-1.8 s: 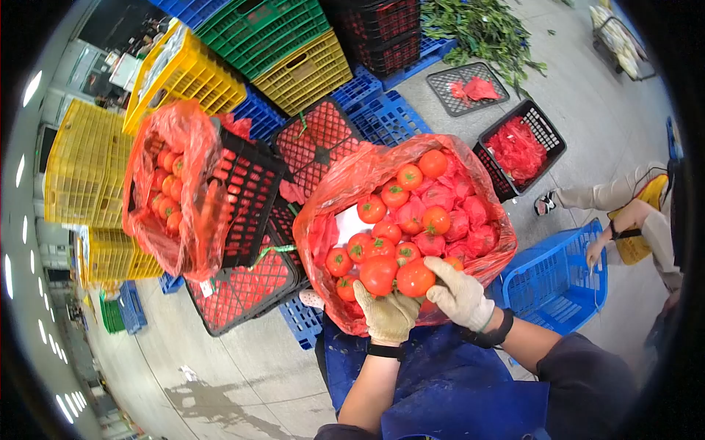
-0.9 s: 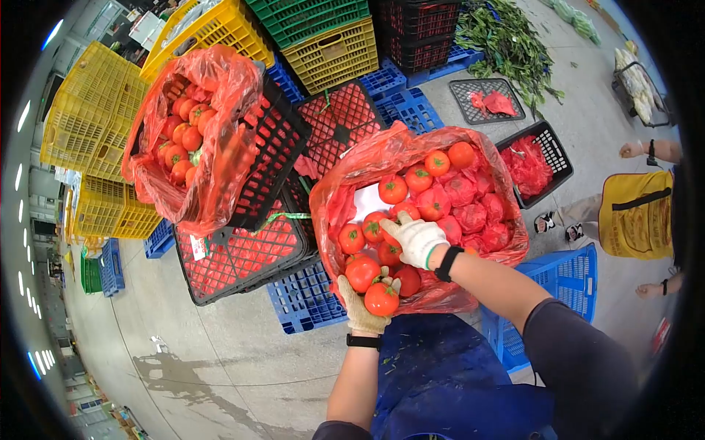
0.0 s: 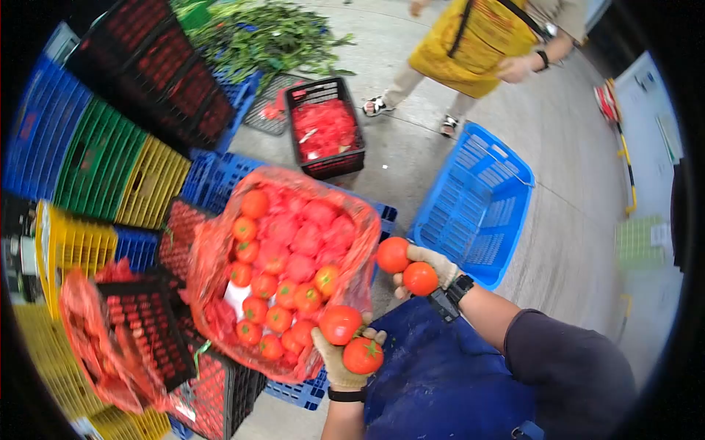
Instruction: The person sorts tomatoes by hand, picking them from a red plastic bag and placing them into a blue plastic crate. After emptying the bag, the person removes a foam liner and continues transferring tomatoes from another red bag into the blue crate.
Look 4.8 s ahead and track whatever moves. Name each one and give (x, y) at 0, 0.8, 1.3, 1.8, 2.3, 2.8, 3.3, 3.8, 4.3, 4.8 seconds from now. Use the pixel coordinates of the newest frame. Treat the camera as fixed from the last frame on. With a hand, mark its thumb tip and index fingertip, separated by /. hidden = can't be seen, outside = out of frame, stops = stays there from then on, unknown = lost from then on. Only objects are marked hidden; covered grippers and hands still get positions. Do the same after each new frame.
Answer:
red tomato: (340, 324) (425, 256) (437, 228) hidden hidden hidden hidden hidden hidden hidden
red tomato: (362, 355) (435, 268) (451, 240) hidden hidden hidden hidden hidden hidden hidden
red tomato: (420, 278) (426, 259) hidden hidden hidden hidden hidden hidden hidden hidden
red tomato: hidden hidden hidden hidden (300, 330) (280, 348) (282, 372) (304, 383) (298, 385) (293, 393)
red tomato: (307, 298) (307, 298) (307, 298) (307, 298) (307, 298) (298, 291) (288, 326) (292, 350) (283, 358) (279, 372)
orange-red tomato: (327, 279) (327, 279) (327, 279) (327, 279) (327, 279) (322, 285) (316, 291) (310, 298) (311, 320) (303, 358)
left hand: (304, 331)/(352, 315) (409, 253)/(427, 256) (444, 230)/(436, 234) (426, 262)/(410, 253) (313, 328)/(286, 324) (266, 352)/(267, 337) (257, 365)/(266, 348) (268, 368)/(294, 346) (263, 372)/(282, 348) (258, 386)/(268, 366)
right hand: (410, 247)/(391, 265) (418, 243)/(419, 241) (447, 226)/(436, 233) (429, 233)/(428, 234) (359, 250)/(354, 233) (300, 313)/(283, 278) (289, 318)/(268, 329) (301, 313)/(302, 300) (290, 353)/(282, 316) (283, 336)/(265, 317)

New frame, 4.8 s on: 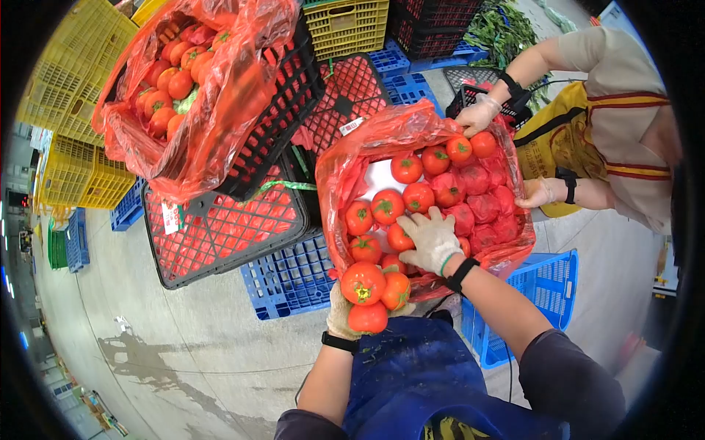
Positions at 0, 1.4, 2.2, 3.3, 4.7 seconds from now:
red tomato: (368, 317) (390, 303) (515, 331) (498, 321) hidden
red tomato: (362, 283) (381, 267) (511, 318) (494, 307) hidden
orange-red tomato: (394, 289) (413, 275) (523, 325) hidden hidden
red tomato: (401, 236) (450, 246) (509, 316) hidden hidden
red tomato: hidden (466, 211) (522, 303) hidden hidden
left hand: (334, 278)/(366, 268) (350, 264)/(392, 251) (509, 297)/(525, 308) (503, 323)/(497, 311) (390, 347)/(385, 332)
right hand: (405, 255)/(406, 224) (493, 216)/(452, 208) (539, 301)/(522, 297) (504, 304)/(493, 306) (478, 357)/(474, 360)

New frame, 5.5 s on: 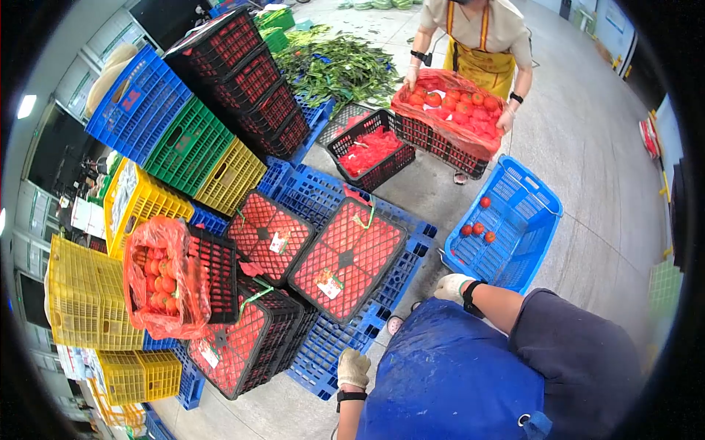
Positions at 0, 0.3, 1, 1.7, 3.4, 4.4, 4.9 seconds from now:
black crate with red bag and foam liner: (178, 277) (178, 277) (178, 277) (178, 277) (185, 280) (235, 283) (400, 311)
left hand: (354, 356)/(351, 349) (358, 334)/(354, 330) (326, 359)/(319, 357) (181, 349)/(181, 351) (174, 339)/(176, 341) (167, 297)/(168, 285) (311, 328)/(316, 309)
right hand: (437, 294)/(439, 293) (462, 282)/(467, 282) (448, 273)/(452, 271) (258, 277)/(270, 273) (233, 282)/(247, 270) (301, 269)/(309, 259) (486, 325)/(486, 316)

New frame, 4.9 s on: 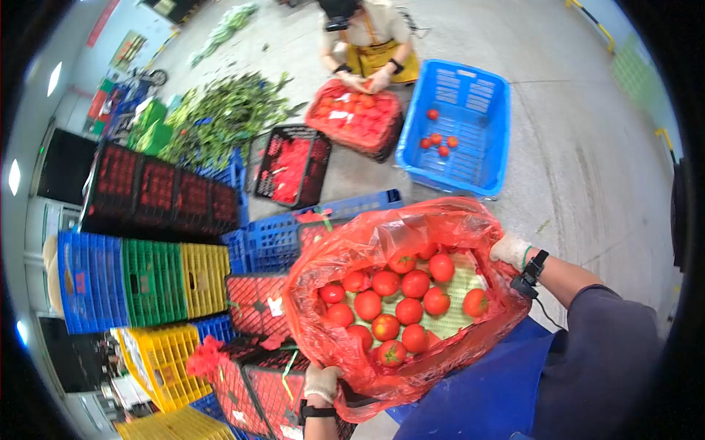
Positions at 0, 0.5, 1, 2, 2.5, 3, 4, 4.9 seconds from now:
black crate with red bag and foam liner: (405, 302) (506, 266) (494, 294) (467, 248) (468, 246) (464, 243) stops
red tomato: hidden hidden hidden hidden hidden hidden (477, 226) (491, 210)
red tomato: (368, 305) (368, 305) (368, 305) (368, 305) (368, 305) (368, 305) (468, 244) (468, 247)
left hand: (341, 370)/(334, 351) (438, 298)/(438, 288) (430, 309)/(430, 305) (427, 261)/(419, 261) (426, 260)/(421, 258) (411, 256)/(410, 255) (459, 246)/(452, 232) (447, 236)/(463, 234)
right hand: (493, 256)/(489, 246) (582, 270)/(582, 251) (557, 297)/(557, 292) (520, 240)/(524, 235) (521, 239)/(525, 234) (491, 256)/(489, 250) (475, 228)/(483, 216) (503, 200)/(486, 198)

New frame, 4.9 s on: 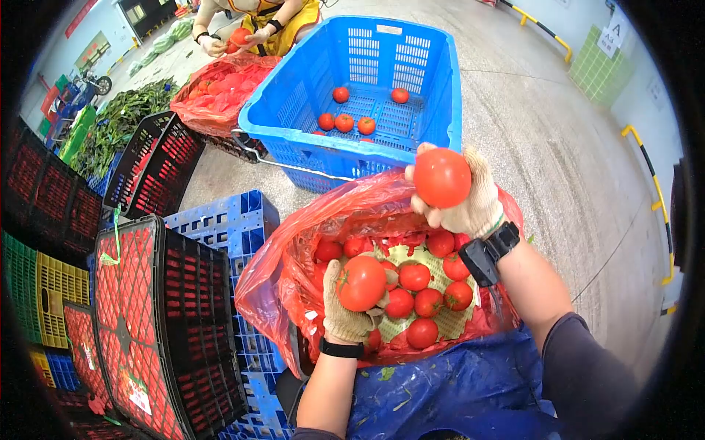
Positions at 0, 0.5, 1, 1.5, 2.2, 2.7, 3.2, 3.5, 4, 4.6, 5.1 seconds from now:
red tomato: (442, 177) (414, 135) hidden hidden hidden hidden hidden hidden hidden hidden hidden
red tomato: (361, 283) (346, 262) (367, 256) hidden hidden hidden hidden hidden hidden hidden hidden
red tomato: (387, 272) (387, 272) (387, 270) (388, 268) (399, 268) (442, 123) hidden hidden hidden hidden hidden
orange-red tomato: hidden hidden hidden hidden hidden hidden (377, 294) (387, 284) (424, 133) hidden hidden
red tomato: (398, 302) (398, 302) (398, 302) (398, 302) (398, 302) (398, 302) (398, 302) (399, 301) (402, 298) (386, 279) (427, 137)
left hand: (331, 262)/(374, 256) (318, 259)/(361, 256) (341, 257)/(378, 261) (398, 282)/(391, 255) (367, 268)/(394, 280) (385, 315)/(382, 291) (352, 279)/(376, 278) (362, 275)/(393, 280) (412, 306)/(394, 283) (360, 270)/(389, 269) (383, 324)/(378, 314)
right hand: (472, 143)/(425, 148) (406, 144)/(414, 112) (366, 279)/(357, 246) (402, 143)/(407, 142) (401, 280)/(392, 242) (434, 126)/(442, 104) (410, 150)/(409, 144) (387, 297)/(376, 267) (418, 130)/(419, 114) (386, 301)/(376, 257) (427, 130)/(418, 118)

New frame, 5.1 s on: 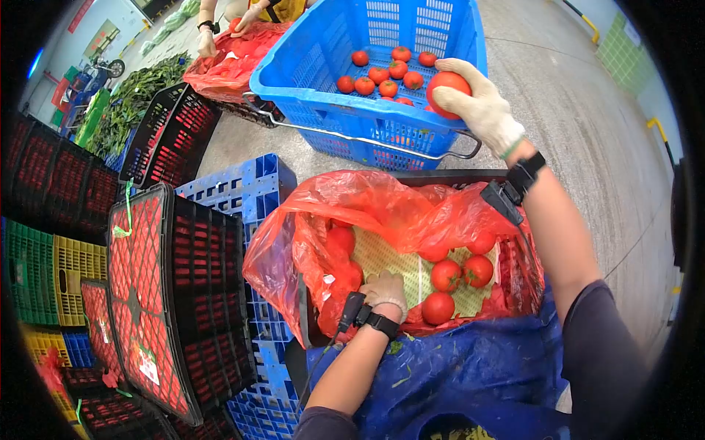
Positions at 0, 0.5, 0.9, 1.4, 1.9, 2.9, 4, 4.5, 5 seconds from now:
red tomato: hidden (405, 309) (388, 271) (398, 161) (403, 89) hidden hidden hidden hidden
red tomato: (434, 250) (434, 250) (425, 244) (425, 252) (429, 248) (471, 92) hidden hidden hidden
red tomato: (376, 213) (376, 213) (376, 213) (376, 213) (376, 213) (376, 213) (376, 213) (419, 223) hidden
left hand: (398, 296)/(393, 284) (411, 282)/(413, 282) (353, 253)/(393, 250) (380, 149)/(402, 150) (367, 124)/(375, 126) (461, 273)/(443, 248) (387, 221)/(357, 198) (425, 238)/(408, 208) (442, 256)/(440, 245)
right hand: (447, 86)/(438, 74) (434, 187)/(431, 173) (420, 256)/(429, 226) (425, 267)/(426, 245) (427, 263)/(432, 236) (492, 76)/(471, 85) (472, 167)/(460, 171) (463, 210)/(477, 202) (457, 238)/(470, 215)

